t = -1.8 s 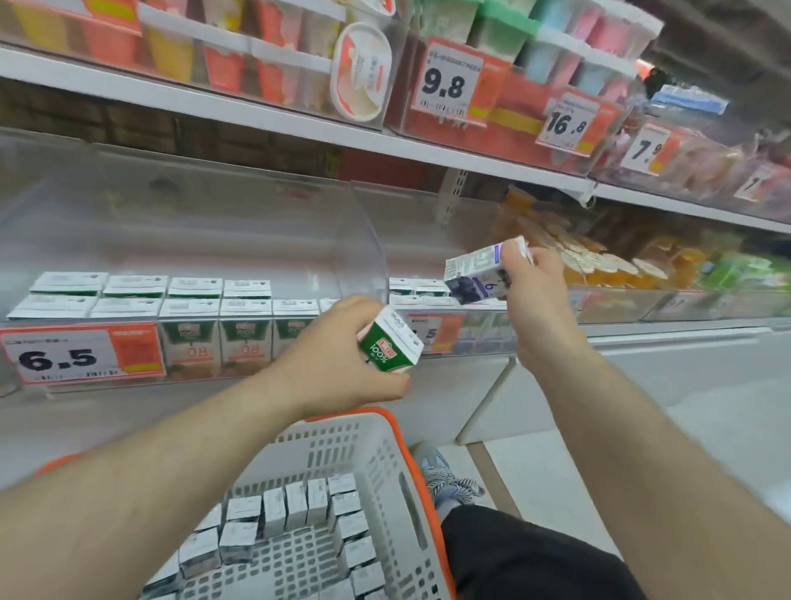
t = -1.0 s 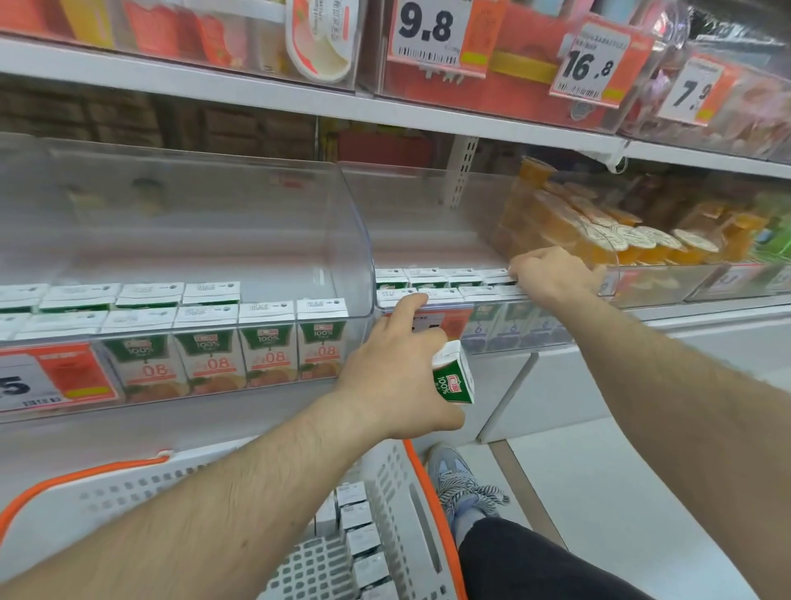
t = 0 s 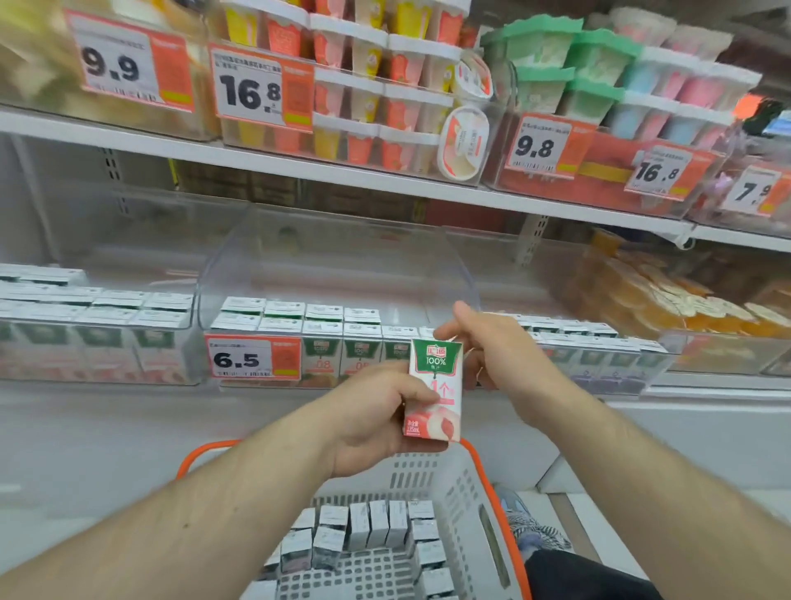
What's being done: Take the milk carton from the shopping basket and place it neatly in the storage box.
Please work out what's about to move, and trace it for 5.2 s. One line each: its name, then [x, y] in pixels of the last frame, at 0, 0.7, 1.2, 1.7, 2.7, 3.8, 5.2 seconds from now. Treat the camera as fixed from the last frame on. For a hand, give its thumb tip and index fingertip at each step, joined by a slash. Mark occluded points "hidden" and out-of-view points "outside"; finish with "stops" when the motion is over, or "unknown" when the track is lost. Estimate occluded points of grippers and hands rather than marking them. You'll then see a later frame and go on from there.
green and pink peach drink carton: [434, 390] [261, 366] [111, 225] [97, 279] stops
left hand: [434, 404]/[461, 384] [267, 425]/[276, 357] [58, 305]/[59, 308] [69, 315]/[53, 315] [203, 429]/[204, 423] [278, 490]/[278, 488] [239, 434]/[265, 403]
right hand: [450, 309]/[437, 347] [265, 386]/[261, 323] [103, 224]/[120, 201] [101, 279]/[110, 279] [182, 352]/[168, 355] [324, 598]/[290, 541] [311, 365]/[329, 341]

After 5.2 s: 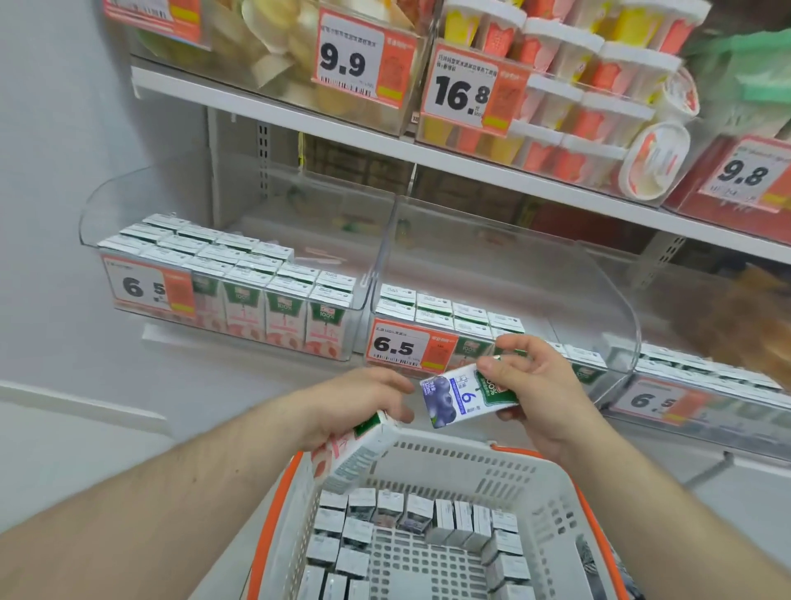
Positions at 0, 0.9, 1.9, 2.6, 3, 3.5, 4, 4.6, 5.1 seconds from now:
purple grape drink carton: [467, 395] [653, 418] [783, 390] hidden hidden hidden hidden hidden hidden
green and pink peach drink carton: [352, 450] [605, 473] hidden [658, 458] [670, 441] [664, 441] [637, 448] [564, 397] [383, 304]
left hand: [409, 420]/[420, 393] [645, 437]/[647, 415] [701, 421]/[695, 368] [706, 403]/[698, 376] [694, 387]/[706, 377] [693, 380]/[701, 371] [611, 357]/[652, 385] [571, 415]/[562, 374] [378, 342]/[375, 298]
right hand: [476, 366]/[490, 346] [711, 400]/[669, 402] outside/[784, 382] [731, 324]/[736, 353] [682, 313]/[695, 368] [632, 300]/[623, 345] [698, 341]/[675, 374] [562, 409]/[572, 377] [368, 292]/[382, 240]

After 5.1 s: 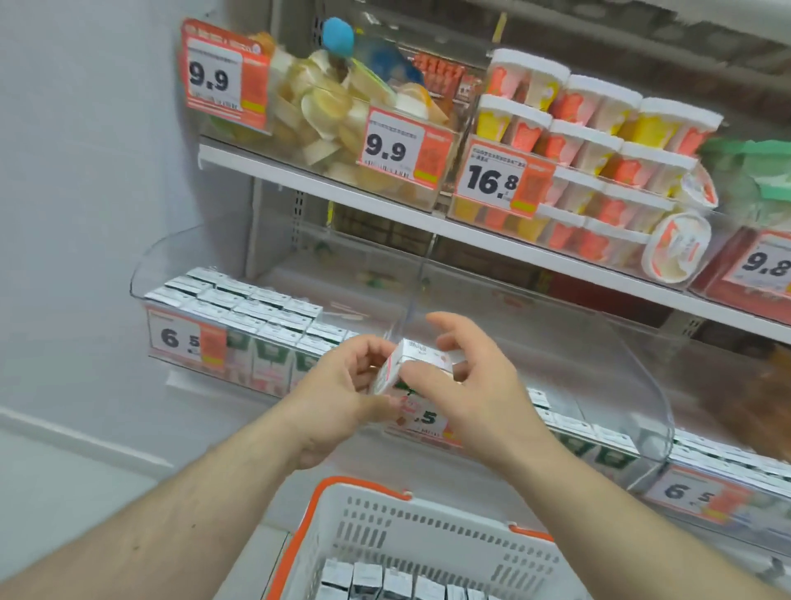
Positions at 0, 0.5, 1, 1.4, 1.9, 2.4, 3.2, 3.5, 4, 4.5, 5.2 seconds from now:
green and pink peach drink carton: [412, 375] [342, 295] [321, 318] [326, 318] stops
purple grape drink carton: hidden hidden hidden hidden hidden [396, 581] [459, 572] [500, 524] [605, 492] [752, 449] [661, 409]
green and pink peach drink carton: hidden hidden hidden hidden hidden hidden [421, 526] [390, 532] [542, 538] [651, 533] [620, 499]
left hand: [403, 411]/[402, 367] [315, 340]/[301, 354] [313, 346]/[302, 353] [344, 396]/[333, 388] [378, 549]/[384, 533] [391, 548]/[393, 536] [441, 490]/[451, 482] [412, 503]/[434, 515] [581, 511]/[600, 482] [682, 497]/[636, 406] [618, 465]/[624, 438]
right hand: [402, 368]/[414, 313] [337, 274]/[347, 288] [320, 309]/[324, 318] [310, 282]/[325, 297] [415, 536]/[412, 544] outside/[402, 560] [448, 516]/[431, 482] [507, 483]/[507, 411] [610, 530]/[657, 435] [767, 440]/[768, 416] [623, 389]/[639, 401]

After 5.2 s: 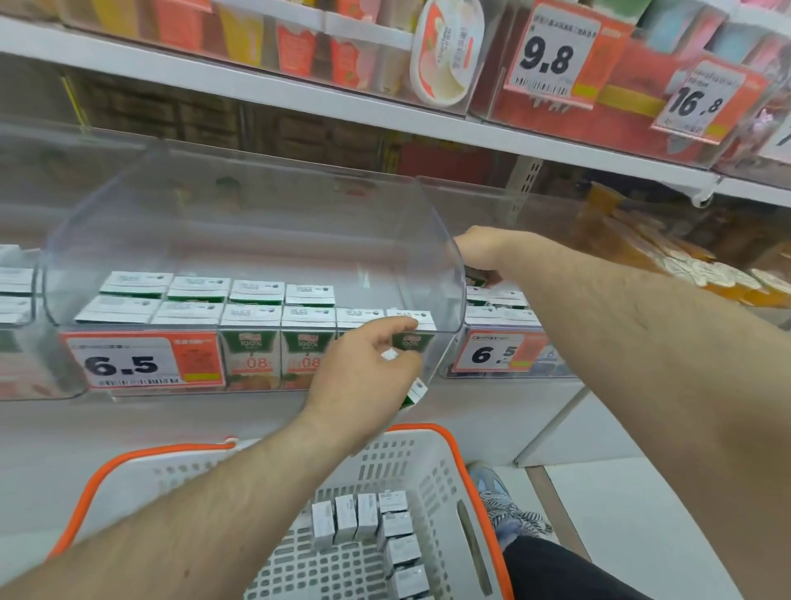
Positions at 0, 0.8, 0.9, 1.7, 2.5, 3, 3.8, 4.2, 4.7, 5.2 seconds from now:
purple grape drink carton: [476, 273] hidden hidden [445, 290] stops
green and pink peach drink carton: [412, 391] [382, 409] [355, 415] [96, 372] [51, 235] [43, 244] [30, 258] stops
green and pink peach drink carton: [323, 522] [323, 522] [323, 522] [323, 522] [323, 522] [323, 522] [323, 522] [323, 522] [321, 523] [301, 518]
left hand: [413, 352]/[420, 318] [370, 320]/[394, 306] [317, 313]/[360, 310] [18, 447]/[55, 365] outside outside [118, 403]/[122, 403] [266, 498]/[257, 496] [280, 483]/[282, 493] [250, 503]/[258, 476]
right hand: [441, 262]/[456, 271] [488, 200]/[486, 238] [456, 224]/[470, 270] [10, 412]/outside outside/[2, 195] unknown

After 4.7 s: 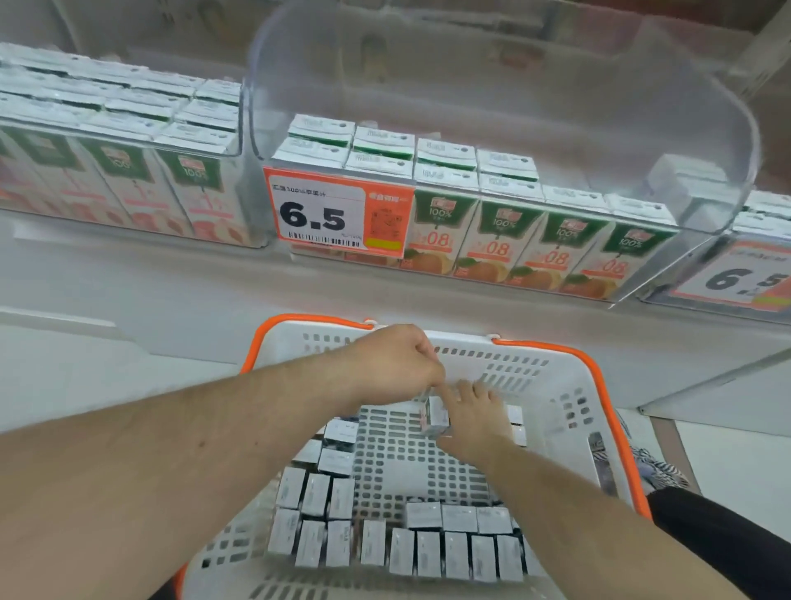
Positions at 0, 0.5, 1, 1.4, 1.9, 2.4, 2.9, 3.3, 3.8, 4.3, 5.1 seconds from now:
green and pink peach drink carton: [435, 414] [424, 406] [467, 389] [481, 375] [394, 233] [245, 87] outside outside outside outside outside
green and pink peach drink carton: hidden hidden [386, 361] [327, 435] [347, 331] [200, 230] outside outside outside outside outside
left hand: [436, 371]/[436, 380] [403, 382]/[406, 360] [395, 421]/[417, 382] [303, 533]/[461, 426] [346, 404]/[395, 314] [218, 292]/[264, 178] outside outside outside outside outside
right hand: [434, 428]/[442, 385] [434, 421]/[417, 374] [489, 403]/[465, 291] [512, 377]/[470, 230] [474, 306]/[470, 115] [248, 137]/[204, 70] outside outside/[9, 45] outside/[30, 72] outside outside

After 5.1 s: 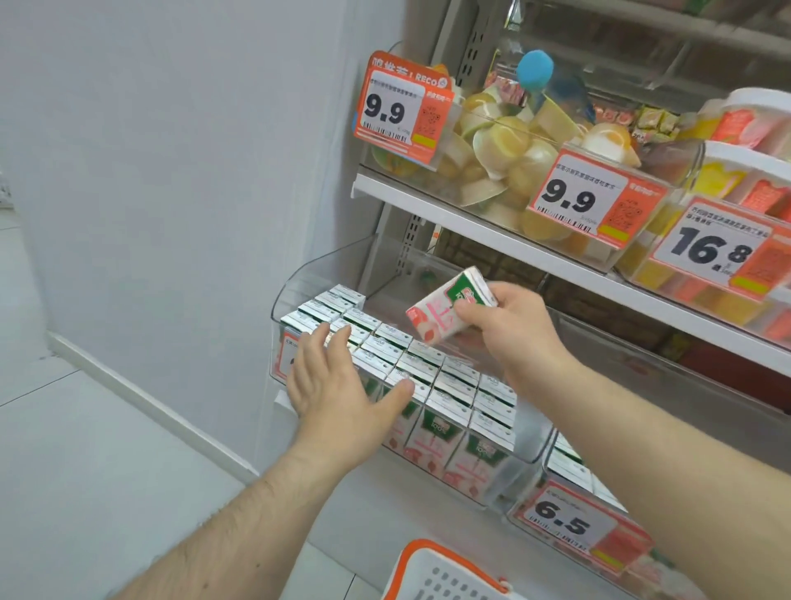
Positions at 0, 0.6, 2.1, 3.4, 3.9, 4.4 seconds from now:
green and pink peach drink carton: [450, 306] [373, 307] [377, 314] stops
left hand: [408, 373]/[343, 319] [391, 367]/[354, 337] outside outside outside outside
right hand: [456, 308]/[451, 304] [372, 323]/[374, 327] outside outside outside outside

